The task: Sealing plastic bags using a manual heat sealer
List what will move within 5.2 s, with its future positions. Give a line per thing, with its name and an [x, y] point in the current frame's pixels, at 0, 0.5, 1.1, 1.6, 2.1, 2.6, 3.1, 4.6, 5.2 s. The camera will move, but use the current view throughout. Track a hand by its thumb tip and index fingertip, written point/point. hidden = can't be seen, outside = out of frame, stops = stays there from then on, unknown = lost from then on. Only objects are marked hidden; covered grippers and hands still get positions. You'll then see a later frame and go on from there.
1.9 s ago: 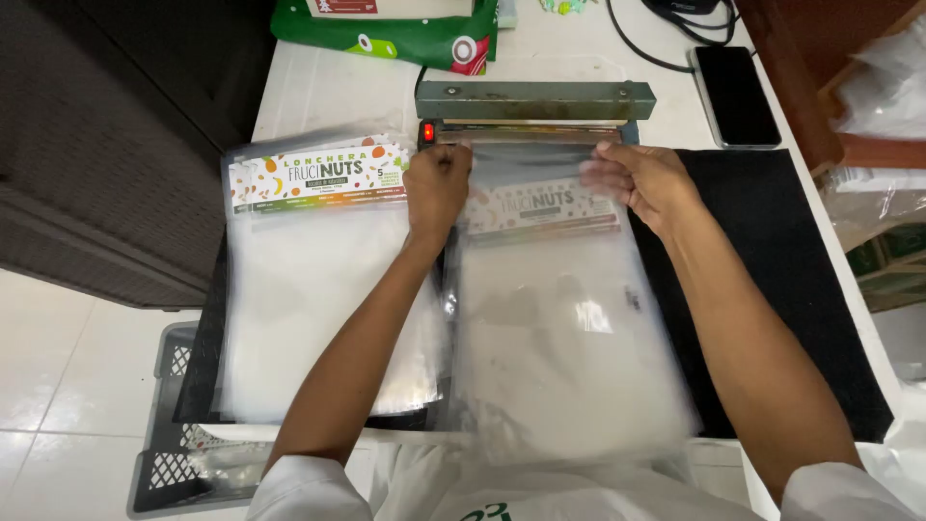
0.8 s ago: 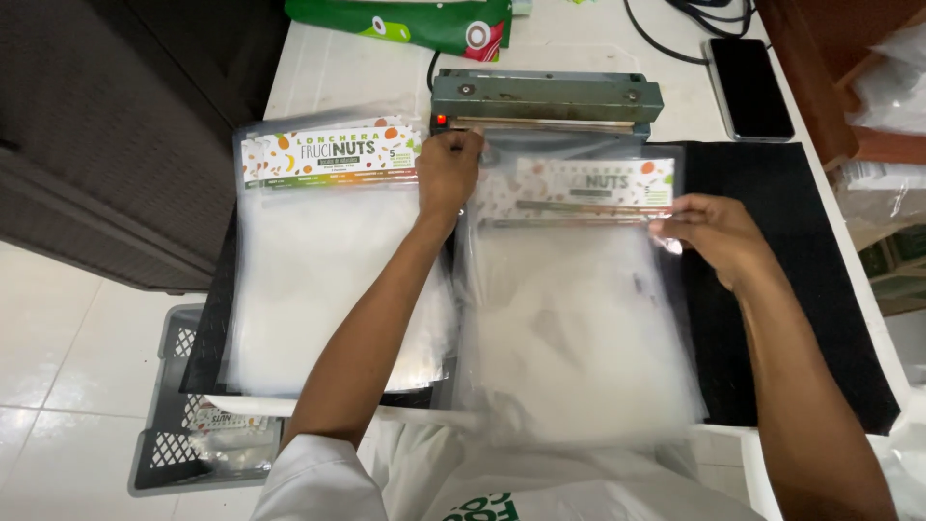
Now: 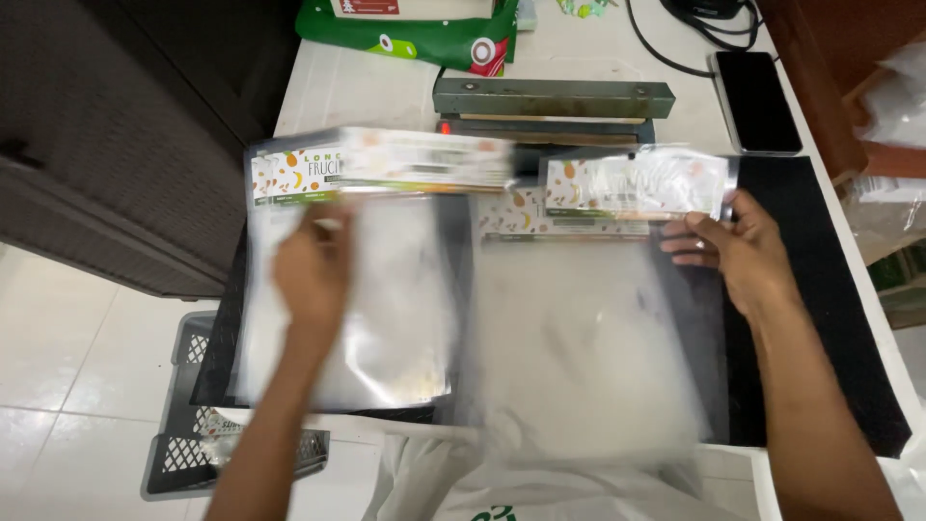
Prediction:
clear plastic bag with FruciNuts label: [405, 275] [342, 268] [342, 268] [342, 268] [342, 268] [342, 268] hidden hidden hidden
clear plastic bag with FruciNuts label: [625, 297] [569, 280] [565, 279] [570, 279] [563, 280] [488, 277] [349, 266] stops
clear plastic bag with FruciNuts label: hidden hidden hidden [587, 313] [597, 308] [619, 305] [575, 288] [566, 279] [557, 286]
clear plastic bag with FruciNuts label: hidden hidden hidden hidden hidden hidden hidden [595, 305] [617, 307]
left hand: [348, 214]/[338, 220] [481, 177]/[476, 190] [482, 154]/[484, 164] [484, 151]/[491, 165] [480, 146]/[491, 169] [426, 194]/[426, 208] [409, 175]/[406, 175] [476, 139]/[479, 155] [472, 158]/[464, 196]
right hand: [689, 212]/[716, 216] [614, 160]/[611, 157] [616, 146]/[610, 158] [633, 237]/[661, 211] [654, 236]/[664, 225] [679, 221]/[686, 215] [618, 173]/[620, 168] [642, 235]/[669, 210] [673, 226]/[678, 216]

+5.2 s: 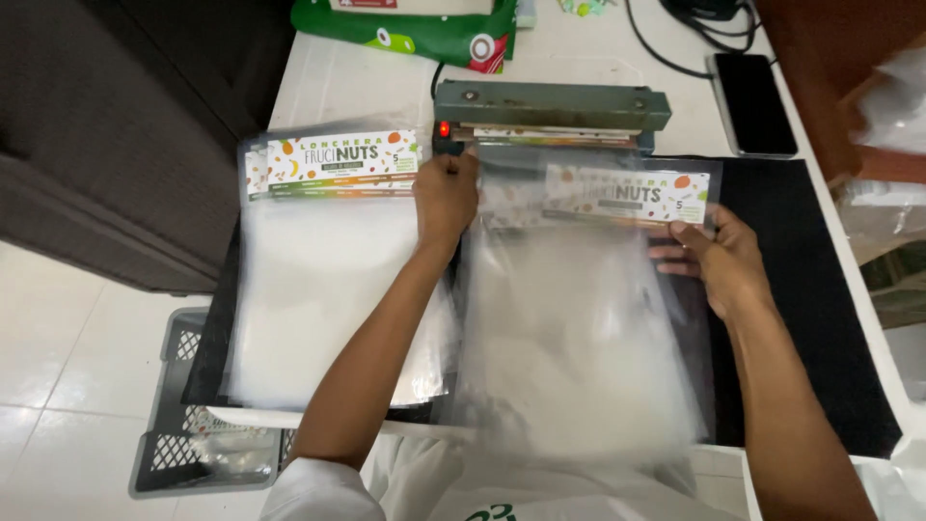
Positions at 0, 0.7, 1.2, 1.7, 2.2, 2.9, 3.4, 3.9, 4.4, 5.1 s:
clear plastic bag with FruciNuts label: [557, 282] [342, 262] [342, 262] [342, 262] [342, 262] [342, 262] hidden hidden hidden hidden
clear plastic bag with FruciNuts label: [615, 304] [570, 280] [563, 281] [564, 276] [565, 275] [419, 277] [342, 259] stops
clear plastic bag with FruciNuts label: hidden hidden hidden [572, 308] [608, 299] [621, 296] [575, 282] [571, 282] [568, 275] [569, 273]
left hand: [470, 152]/[462, 191] [399, 176]/[395, 173] [472, 152]/[476, 172] [482, 142]/[490, 161] [477, 137]/[488, 166] [359, 208]/[356, 206] [482, 184]/[465, 187] [485, 154]/[489, 173] [486, 146]/[494, 165] [485, 145]/[493, 160]
right hand: [672, 223]/[677, 212] [610, 165]/[610, 164] [607, 148]/[605, 157] [620, 233]/[647, 205] [656, 227]/[665, 210] [682, 207]/[688, 191] [626, 165]/[623, 162] [611, 146]/[607, 155] [657, 173]/[637, 156] [645, 215]/[665, 212]

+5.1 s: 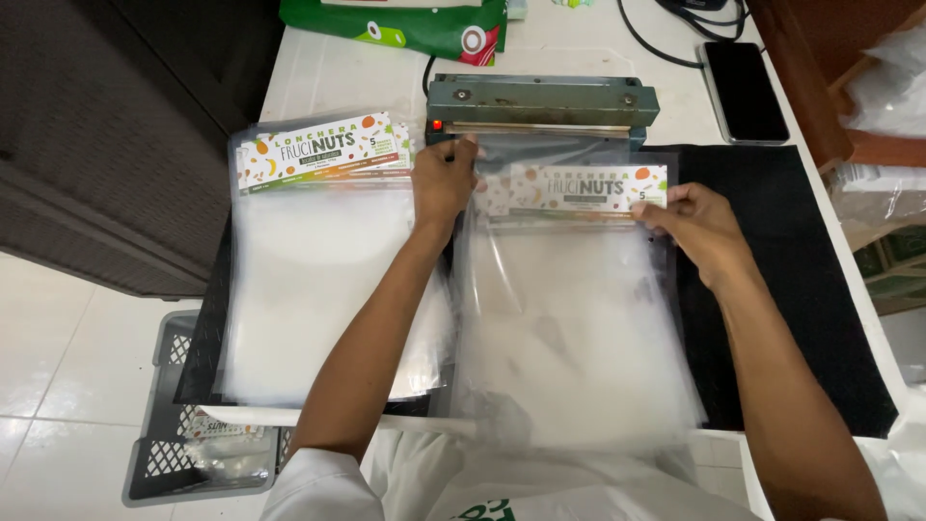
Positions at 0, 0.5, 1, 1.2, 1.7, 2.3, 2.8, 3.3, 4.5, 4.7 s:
clear plastic bag with FruciNuts label: [560, 268] [477, 273] [335, 261] [335, 261] [335, 261] [335, 261] [335, 261] hidden hidden hidden
clear plastic bag with FruciNuts label: [589, 297] [620, 290] [563, 273] [562, 277] [556, 269] [556, 265] [555, 268] [365, 264] [331, 266] [331, 266]
clear plastic bag with FruciNuts label: hidden hidden hidden hidden hidden [579, 292] [601, 290] [643, 285] [554, 268] [554, 264]
left hand: [474, 142]/[483, 157] [412, 206]/[408, 204] [387, 173]/[391, 175] [463, 163]/[467, 185] [464, 139]/[469, 156] [465, 136]/[474, 154] [463, 144]/[471, 162] [296, 227]/[310, 227] [468, 143]/[475, 163] [468, 137]/[478, 159]
right hand: [633, 210]/[653, 207] [664, 204]/[671, 196] [601, 162]/[598, 156] [598, 147]/[595, 153] [601, 136]/[597, 150] [623, 216]/[644, 214] [655, 215]/[668, 212] [700, 200]/[700, 202] [605, 134]/[604, 149] [636, 183]/[629, 173]

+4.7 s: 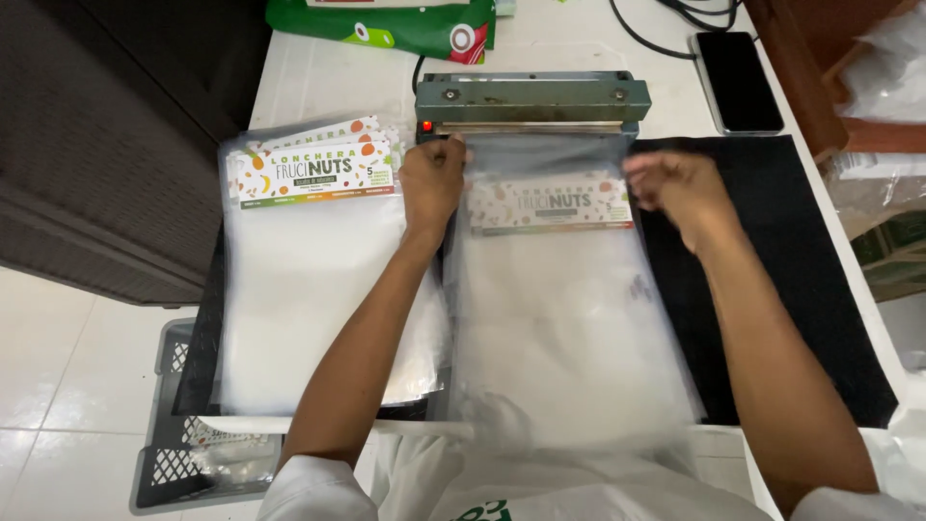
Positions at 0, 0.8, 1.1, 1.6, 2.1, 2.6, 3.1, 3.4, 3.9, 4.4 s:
clear plastic bag with FruciNuts label: [554, 268] [554, 267] [540, 275] [332, 262] stops
clear plastic bag with FruciNuts label: hidden [588, 297] [613, 286] [571, 279] [565, 270] [559, 273] stops
left hand: [462, 139]/[473, 160] [458, 140]/[472, 157] [450, 175]/[463, 194] [262, 221]/[210, 217] [468, 158]/[472, 186] [468, 149]/[471, 164] [468, 139]/[474, 155] [470, 144]/[476, 161] [472, 141]/[477, 155] [469, 138]/[475, 152]
right hand: [636, 180]/[628, 170] [634, 216]/[651, 204] [658, 201]/[667, 194] [615, 171]/[617, 166] [608, 145]/[602, 151] [608, 134]/[604, 141] [628, 149]/[618, 157] [618, 152]/[612, 156] [635, 169]/[622, 157] [621, 214]/[640, 202]

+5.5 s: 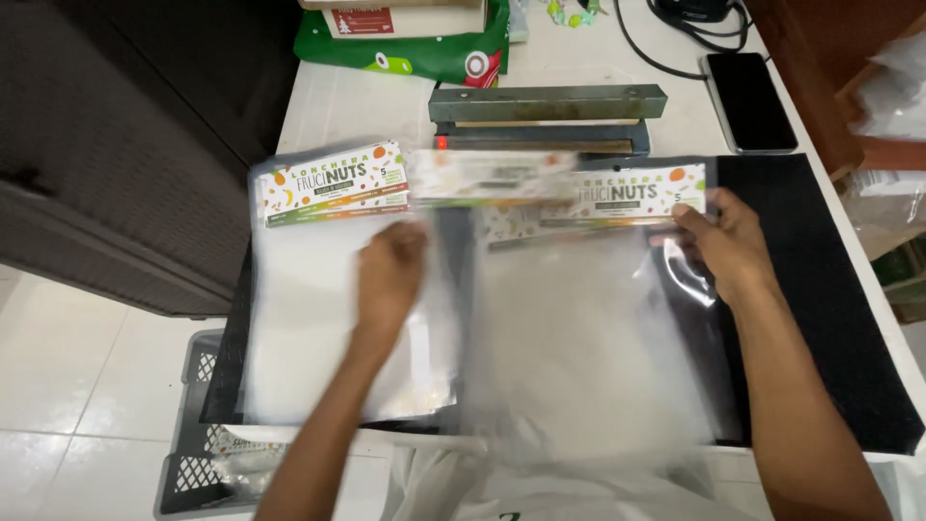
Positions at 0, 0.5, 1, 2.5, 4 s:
clear plastic bag with FruciNuts label: [485, 297] [351, 286] [351, 286] [351, 286] hidden
clear plastic bag with FruciNuts label: [629, 304] [571, 294] [568, 288] [563, 294] [351, 283]
clear plastic bag with FruciNuts label: hidden hidden hidden [603, 309] [575, 291]
left hand: [420, 230]/[427, 231] [335, 223]/[287, 221] [472, 168]/[478, 187] [475, 158]/[480, 170] [478, 185]/[479, 208]
right hand: [675, 207]/[683, 203] [611, 175]/[613, 173] [609, 159]/[605, 166] [651, 236]/[660, 212] [610, 160]/[609, 164]

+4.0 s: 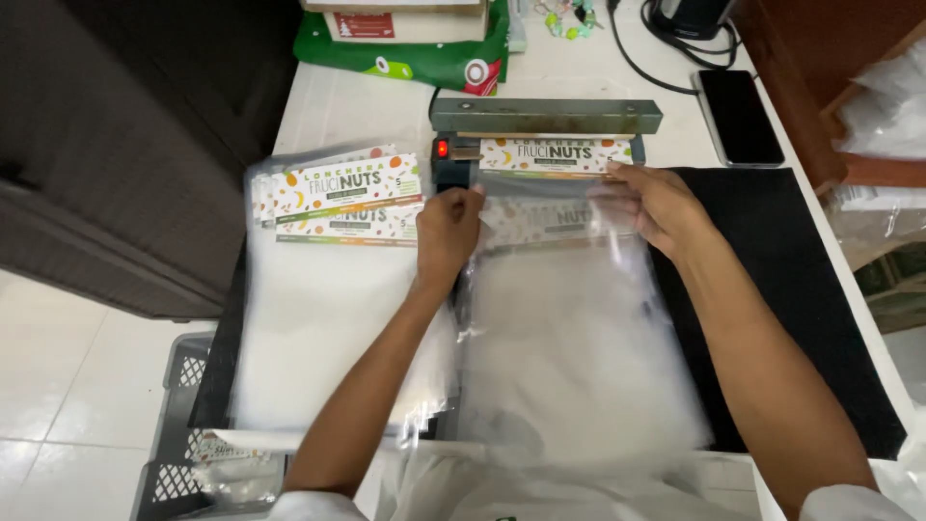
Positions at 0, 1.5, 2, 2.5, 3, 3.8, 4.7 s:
clear plastic bag with FruciNuts label: [572, 294] [557, 294] [558, 297] [371, 302] [350, 288] stops
clear plastic bag with FruciNuts label: hidden [598, 309] [610, 314] [649, 305] [572, 297] [562, 294] [560, 290]
left hand: [477, 188]/[478, 211] [471, 160]/[474, 175] [471, 170]/[481, 192] [305, 251]/[309, 252] [343, 205]/[345, 204] [479, 171]/[483, 186] [480, 165]/[482, 177]
right hand: [607, 167]/[605, 171] [649, 231]/[656, 227] [656, 230]/[662, 229] [694, 219]/[698, 206] [610, 188]/[607, 178] [598, 162]/[595, 169] [638, 236]/[647, 229]

